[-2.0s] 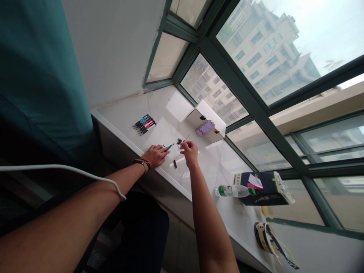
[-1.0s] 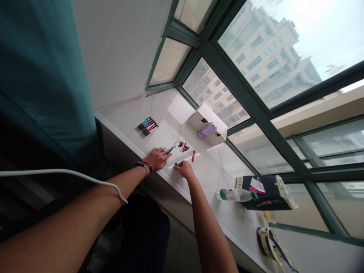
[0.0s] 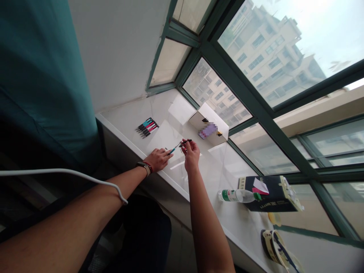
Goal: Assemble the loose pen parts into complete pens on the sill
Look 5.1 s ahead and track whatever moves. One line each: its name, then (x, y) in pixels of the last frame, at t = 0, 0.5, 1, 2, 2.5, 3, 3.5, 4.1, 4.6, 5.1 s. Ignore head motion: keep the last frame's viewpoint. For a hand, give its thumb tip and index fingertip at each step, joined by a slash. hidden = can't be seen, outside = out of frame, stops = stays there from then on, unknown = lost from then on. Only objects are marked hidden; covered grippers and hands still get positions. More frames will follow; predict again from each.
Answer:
black pen top with clip: (187, 141) (184, 141) (182, 144) (191, 156) hidden hidden hidden hidden hidden hidden
right hand: (188, 142)/(187, 141) (185, 141)/(185, 140) (181, 145)/(182, 145) (191, 157)/(191, 155) (182, 150)/(182, 151) (184, 144)/(184, 149) (185, 140)/(185, 146) stops

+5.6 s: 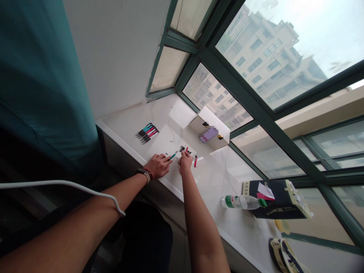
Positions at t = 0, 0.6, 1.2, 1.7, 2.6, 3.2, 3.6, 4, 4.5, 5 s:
right hand: (183, 149)/(183, 152) (171, 136)/(171, 134) (186, 137)/(186, 142) (186, 143)/(185, 146) (187, 144)/(186, 149) (187, 145)/(186, 149) (187, 147)/(186, 151) (192, 150)/(194, 145) (188, 143)/(191, 140) (184, 145)/(187, 141)

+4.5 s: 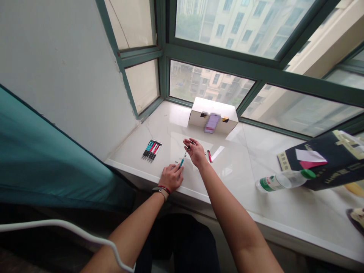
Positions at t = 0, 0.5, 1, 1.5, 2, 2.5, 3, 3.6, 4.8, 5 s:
teal pen barrel: (181, 162) (182, 163) (182, 163) (183, 166) (187, 169) stops
black pen top with clip: (188, 146) (187, 150) (185, 156) (189, 162) (198, 167) (199, 169) stops
right hand: (190, 144)/(191, 140) (186, 148)/(189, 142) (184, 155)/(186, 150) (190, 161)/(190, 160) (198, 165)/(198, 166) (200, 168)/(199, 166) (200, 167)/(199, 168) (201, 169)/(201, 169) (200, 169)/(200, 169) (200, 169)/(200, 172)

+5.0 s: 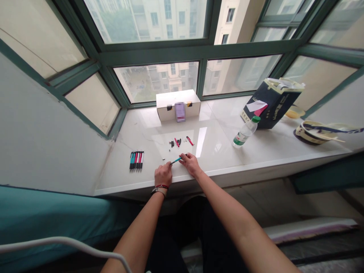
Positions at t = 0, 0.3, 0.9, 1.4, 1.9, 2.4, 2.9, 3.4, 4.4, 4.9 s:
teal pen barrel: (176, 161) (176, 161) (176, 160) (176, 160) (173, 161) (175, 162) (180, 157) (181, 157) (173, 161) (179, 154)
black pen top with clip: (183, 157) (183, 157) (183, 157) (183, 156) (179, 156) (181, 156) (184, 153) (184, 153) (177, 155) (185, 149)
right hand: (183, 154)/(185, 157) (183, 155)/(183, 156) (182, 155)/(183, 155) (182, 155)/(183, 157) (180, 156)/(179, 155) (180, 155)/(181, 157) (185, 152)/(185, 153) (185, 152)/(185, 153) (178, 152)/(180, 153) (187, 148)/(187, 149)

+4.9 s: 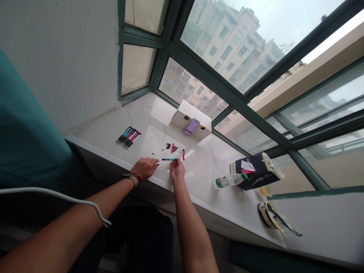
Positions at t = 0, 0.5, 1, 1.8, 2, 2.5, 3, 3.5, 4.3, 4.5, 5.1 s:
teal pen barrel: (168, 159) (171, 157) (165, 159) (162, 163) (162, 163) (162, 165) (162, 164) (162, 166) stops
black pen top with clip: (176, 159) (177, 158) (173, 153) (169, 162) (169, 162) (169, 165) (169, 163) (169, 166) stops
left hand: (158, 166)/(158, 163) (158, 167)/(155, 166) (159, 167)/(156, 164) (158, 166)/(155, 166) (158, 165)/(153, 167) stops
right hand: (179, 159)/(178, 160) (180, 157)/(179, 158) (178, 149)/(176, 151) (171, 160)/(169, 164) (171, 160)/(169, 162) (170, 162)/(170, 162) (172, 161)/(170, 166) (170, 166)/(169, 163) (169, 168)/(168, 170) stops

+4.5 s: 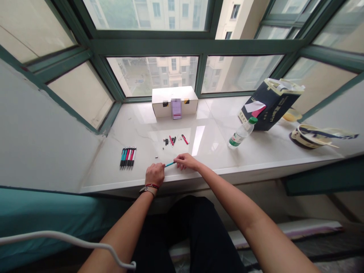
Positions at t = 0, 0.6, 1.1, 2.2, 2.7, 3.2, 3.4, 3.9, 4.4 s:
teal pen barrel: (169, 164) (169, 164) (169, 165) (169, 164) (167, 160) (168, 153) (171, 162) (154, 158) (155, 158)
thin ink refill: hidden hidden (174, 162) (187, 149) stops
black pen top with clip: (176, 161) (176, 161) (177, 161) (192, 152) stops
left hand: (163, 166)/(163, 170) (164, 165)/(163, 170) (163, 165)/(163, 170) (165, 164)/(163, 169) (168, 157)/(160, 163) (165, 157)/(163, 159) (167, 163)/(168, 162) (156, 161)/(161, 158) (154, 157)/(158, 151)
right hand: (174, 161)/(176, 164) (174, 162)/(175, 162) (176, 160)/(177, 159) (193, 151)/(192, 151) stops

